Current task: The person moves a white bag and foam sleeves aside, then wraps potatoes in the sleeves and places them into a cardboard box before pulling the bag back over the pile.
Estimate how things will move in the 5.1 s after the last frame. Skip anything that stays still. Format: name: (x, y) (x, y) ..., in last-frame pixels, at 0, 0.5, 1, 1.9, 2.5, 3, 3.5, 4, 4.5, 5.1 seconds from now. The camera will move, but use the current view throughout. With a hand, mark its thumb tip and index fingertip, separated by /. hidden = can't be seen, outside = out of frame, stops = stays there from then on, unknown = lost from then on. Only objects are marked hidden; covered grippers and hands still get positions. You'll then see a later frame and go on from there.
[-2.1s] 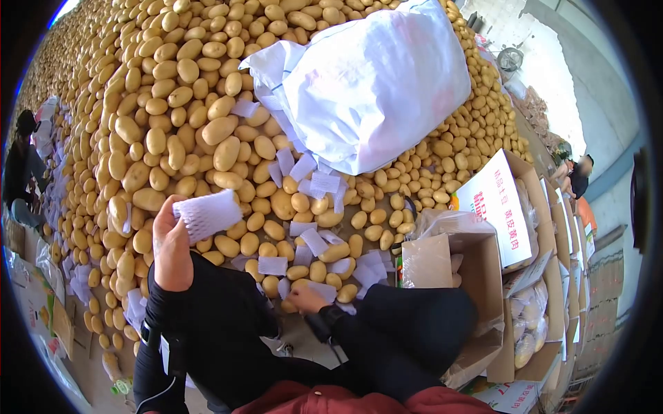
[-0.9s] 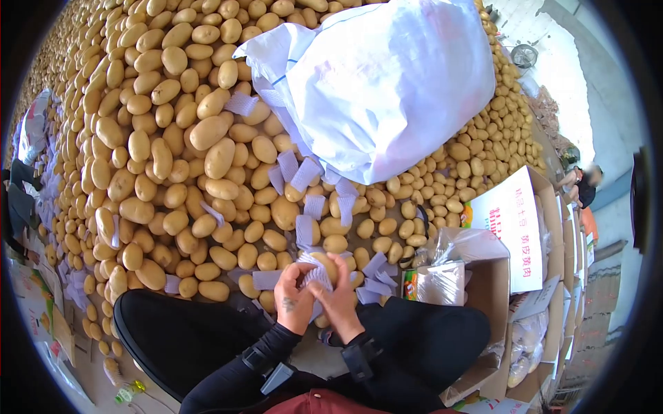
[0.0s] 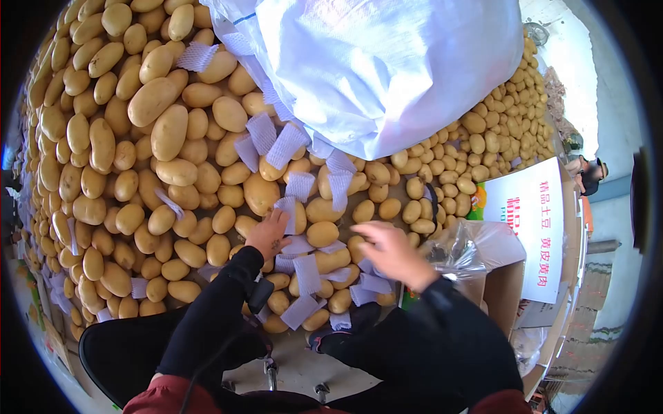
foam net sleeve: (286, 214) (254, 225) (339, 316) hidden hidden hidden hidden hidden hidden hidden
yellow potato: (322, 234) (296, 220) (341, 279) hidden hidden hidden hidden hidden hidden hidden
foam net sleeve: (299, 186) (299, 186) (299, 186) (305, 176) (308, 239) (455, 283) hidden hidden hidden hidden
yellow potato: hidden hidden (321, 233) (319, 200) (341, 250) (469, 300) hidden hidden hidden hidden
foam net sleeve: (286, 146) (286, 146) (286, 146) (286, 146) (286, 146) (286, 146) (288, 151) (255, 201) (299, 270) (514, 251)
yellow potato: hidden hidden hidden hidden hidden (337, 199) (325, 181) (298, 201) (323, 313) (522, 257)
left hand: (285, 236)/(283, 223) (253, 233)/(248, 228) (312, 268)/(327, 264) (298, 183)/(298, 171) (307, 231)/(313, 231) (341, 238)/(340, 230) (284, 147)/(283, 130) (240, 197)/(246, 201) (293, 261)/(295, 258) (258, 131)/(252, 118)
right hand: (365, 246)/(360, 225) (294, 223)/(301, 210) (374, 283)/(369, 261) (322, 211)/(331, 186) (352, 235)/(328, 233) (454, 293)/(469, 269) (318, 203)/(325, 186) (296, 215)/(307, 201) (337, 289)/(326, 259) (500, 268)/(506, 245)

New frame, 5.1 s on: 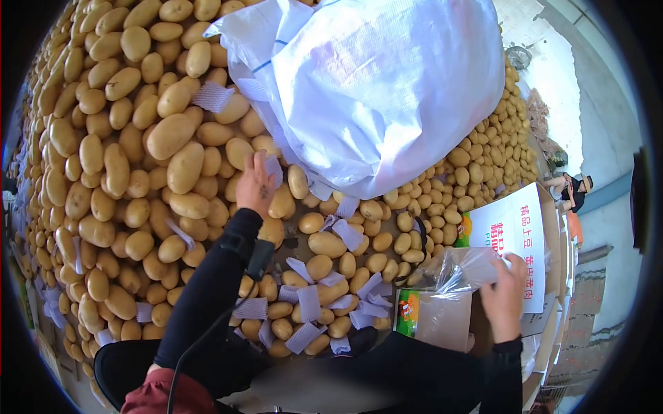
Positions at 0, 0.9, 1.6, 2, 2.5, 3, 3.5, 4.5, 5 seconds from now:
foam net sleeve: (271, 169) (245, 237) (365, 328) (510, 324) hidden hidden hidden hidden hidden
yellow potato: (326, 244) (328, 261) (374, 333) (512, 319) hidden hidden hidden hidden hidden
foam net sleeve: (309, 302) (309, 302) (309, 303) (309, 303) (321, 309) (303, 261) (339, 313) hidden hidden
yellow potato: hidden hidden hidden (265, 153) (259, 148) (329, 225) (344, 332) hidden hidden
foam net sleeve: hidden hidden hidden hidden hidden hidden hidden (247, 253) (287, 310)
yellow potato: hidden hidden hidden hidden hidden hidden hidden (273, 154) (304, 316)
left hand: (270, 173)/(265, 161) (235, 247)/(237, 241) (360, 358)/(367, 345) (304, 308)/(301, 296) (313, 303)/(313, 291) (284, 266)/(289, 265) (320, 347)/(326, 327) (233, 251)/(236, 253) (284, 298)/(290, 295)
right hand: (483, 285)/(488, 265) (353, 255)/(315, 258) (387, 363)/(401, 335) (512, 321)/(520, 307) (247, 174)/(254, 145) (341, 207)/(319, 217) (344, 328)/(358, 307) (267, 166)/(281, 153) (325, 303)/(296, 297)

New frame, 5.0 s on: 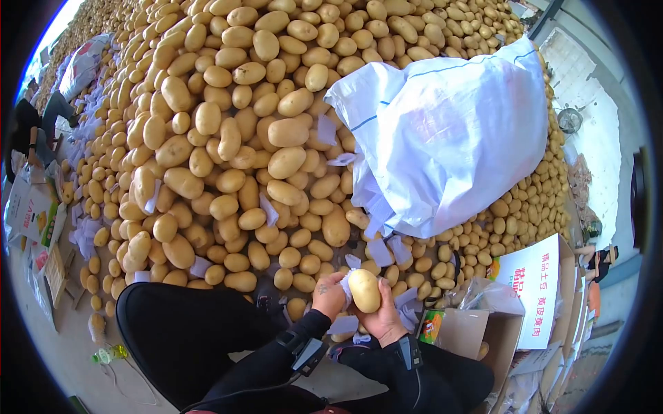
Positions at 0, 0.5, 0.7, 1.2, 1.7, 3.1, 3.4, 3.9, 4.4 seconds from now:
foam net sleeve: (347, 287) (503, 323) hidden hidden hidden hidden hidden hidden hidden
yellow potato: (364, 290) (506, 325) hidden hidden hidden hidden hidden hidden hidden
foam net sleeve: (269, 210) (269, 210) (268, 202) (284, 209) (369, 313) hidden hidden hidden hidden
yellow potato: hidden hidden hidden (297, 212) (366, 310) hidden hidden hidden hidden
foam net sleeve: hidden hidden hidden hidden hidden (314, 283) (331, 294) (489, 298) hidden
yellow potato: hidden hidden hidden hidden hidden (329, 278) (338, 309) (493, 299) hidden
left hand: (349, 275)/(353, 275) (289, 234)/(279, 220) (269, 215)/(262, 209) (282, 217)/(276, 209) (353, 298)/(365, 300) (313, 272)/(316, 271) (327, 299)/(323, 294) (205, 272)/(196, 263) (200, 271)/(191, 274)
right hand: (385, 279)/(360, 275) (501, 328)/(507, 314) (454, 272)/(457, 259) (302, 213)/(300, 202) (396, 309)/(399, 280) (343, 273)/(321, 269) (330, 316)/(341, 291) (481, 304)/(486, 291) (255, 241)/(265, 222)

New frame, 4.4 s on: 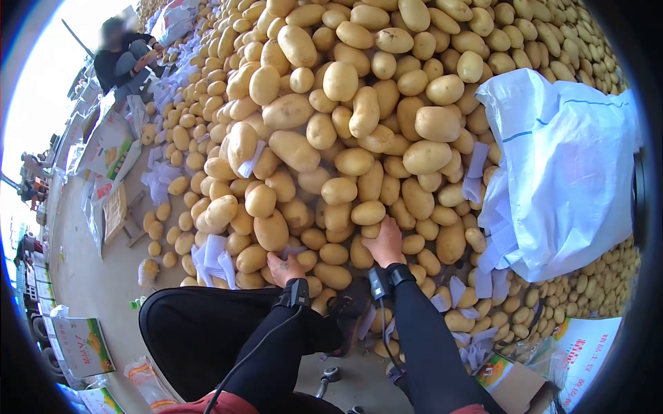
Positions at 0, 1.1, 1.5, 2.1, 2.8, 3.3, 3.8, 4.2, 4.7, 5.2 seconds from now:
foam net sleeve: (290, 254) (382, 346) (542, 403) hidden hidden hidden hidden hidden hidden hidden
yellow potato: (372, 229) (405, 358) (545, 402) hidden hidden hidden hidden hidden hidden hidden
foam net sleeve: hidden hidden (387, 333) (383, 331) (379, 327) (527, 391) hidden hidden hidden hidden
yellow potato: hidden hidden (387, 246) (362, 230) (411, 341) (528, 389) hidden hidden hidden hidden
foam net sleeve: hidden hidden hidden hidden hidden (482, 336) (457, 296) (426, 306) (467, 351) hidden
yellow potato: hidden hidden hidden hidden hidden hidden hidden (449, 283) (468, 356) hidden
left hand: (289, 253)/(276, 254) (385, 355)/(391, 344) (374, 327)/(376, 315) (368, 326)/(371, 315) (372, 322)/(372, 317) (465, 354)/(471, 345) (458, 314)/(463, 306) (419, 305)/(424, 307) (459, 362)/(470, 349) (383, 282)/(379, 273)
right hand: (364, 238)/(382, 218) (410, 360)/(415, 333) (541, 396)/(551, 383) (352, 241)/(368, 218) (431, 341)/(410, 334) (522, 396)/(538, 384) (426, 299)/(422, 285) (451, 291)/(448, 282) (466, 355)/(478, 339) (496, 323)/(502, 307)

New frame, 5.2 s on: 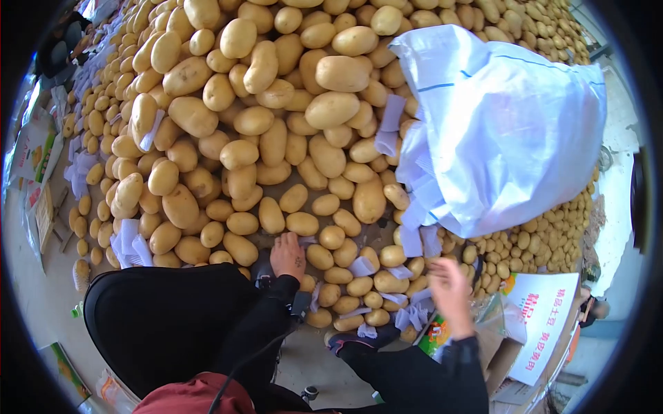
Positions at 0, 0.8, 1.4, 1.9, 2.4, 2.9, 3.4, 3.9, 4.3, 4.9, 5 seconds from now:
foam net sleeve: (304, 241) (309, 269) (335, 333) (490, 361) hidden hidden hidden hidden hidden hidden hidden
yellow potato: hidden (386, 275) (362, 349) (494, 365) hidden hidden hidden hidden hidden hidden hidden
foam net sleeve: (362, 267) (362, 267) (362, 267) (362, 267) (340, 266) (313, 263) (391, 324) (502, 382) hidden hidden hidden
yellow potato: hidden hidden hidden hidden (341, 233) (329, 237) (406, 338) (505, 380) hidden hidden hidden
foam net sleeve: hidden hidden hidden hidden hidden hidden hidden hidden hidden (368, 274) (364, 257)
left hand: (300, 247)/(294, 239) (303, 265)/(299, 258) (342, 328)/(345, 327) (398, 313)/(402, 300) (356, 283)/(358, 281) (311, 257)/(317, 257) (379, 317)/(385, 308) (368, 314)/(374, 305) (360, 323)/(373, 315) (358, 264)/(355, 261) (353, 250)/(350, 249)
right hand: (431, 283)/(434, 265) (391, 270)/(386, 267) (383, 339)/(358, 331) (482, 369)/(497, 358) (340, 250)/(344, 231) (351, 228)/(332, 226) (401, 325)/(414, 305) (507, 353)/(515, 340) (378, 193)/(389, 176) (361, 170)/(361, 153) (362, 181)/(367, 157)

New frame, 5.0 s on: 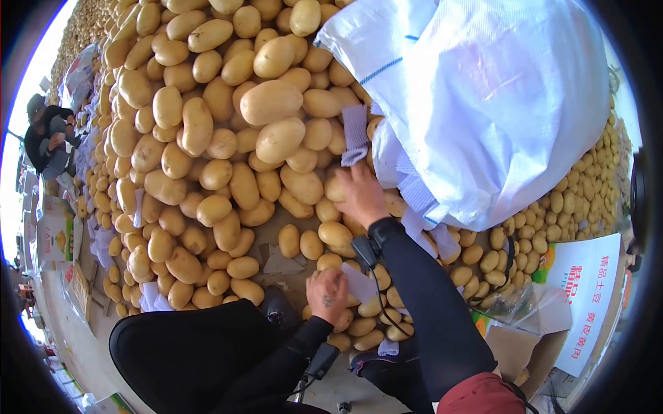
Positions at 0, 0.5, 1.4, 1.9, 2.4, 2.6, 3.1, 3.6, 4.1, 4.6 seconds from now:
white woven bag: (487, 109) (487, 109) (487, 109) (487, 109) (487, 109) (487, 109) (487, 109) (497, 112) (551, 160) (551, 155)
yellow potato: (338, 187) (387, 296) hidden hidden hidden hidden hidden hidden hidden hidden
foam net sleeve: (354, 134) (354, 134) (340, 164) (335, 176) (404, 318) (501, 339) (568, 373) hidden hidden hidden
yellow potato: hidden hidden hidden (377, 151) (425, 303) (501, 325) (568, 372) hidden hidden hidden
left hand: (344, 278)/(342, 278) (345, 281)/(349, 272) (353, 159)/(360, 144) (337, 187)/(337, 182) (402, 292)/(415, 286) (478, 364)/(505, 345) (431, 207)/(421, 201) (371, 203)/(375, 197) (389, 170)/(392, 140) (393, 249)/(403, 234)
right hand: (342, 199)/(340, 173) (415, 280)/(386, 274) (379, 149)/(385, 117) (385, 129)/(379, 131) (467, 283)/(450, 277) (495, 331)/(530, 310) (541, 330)/(548, 312) (497, 130)/(493, 110) (542, 206)/(543, 195) (466, 240)/(465, 221)

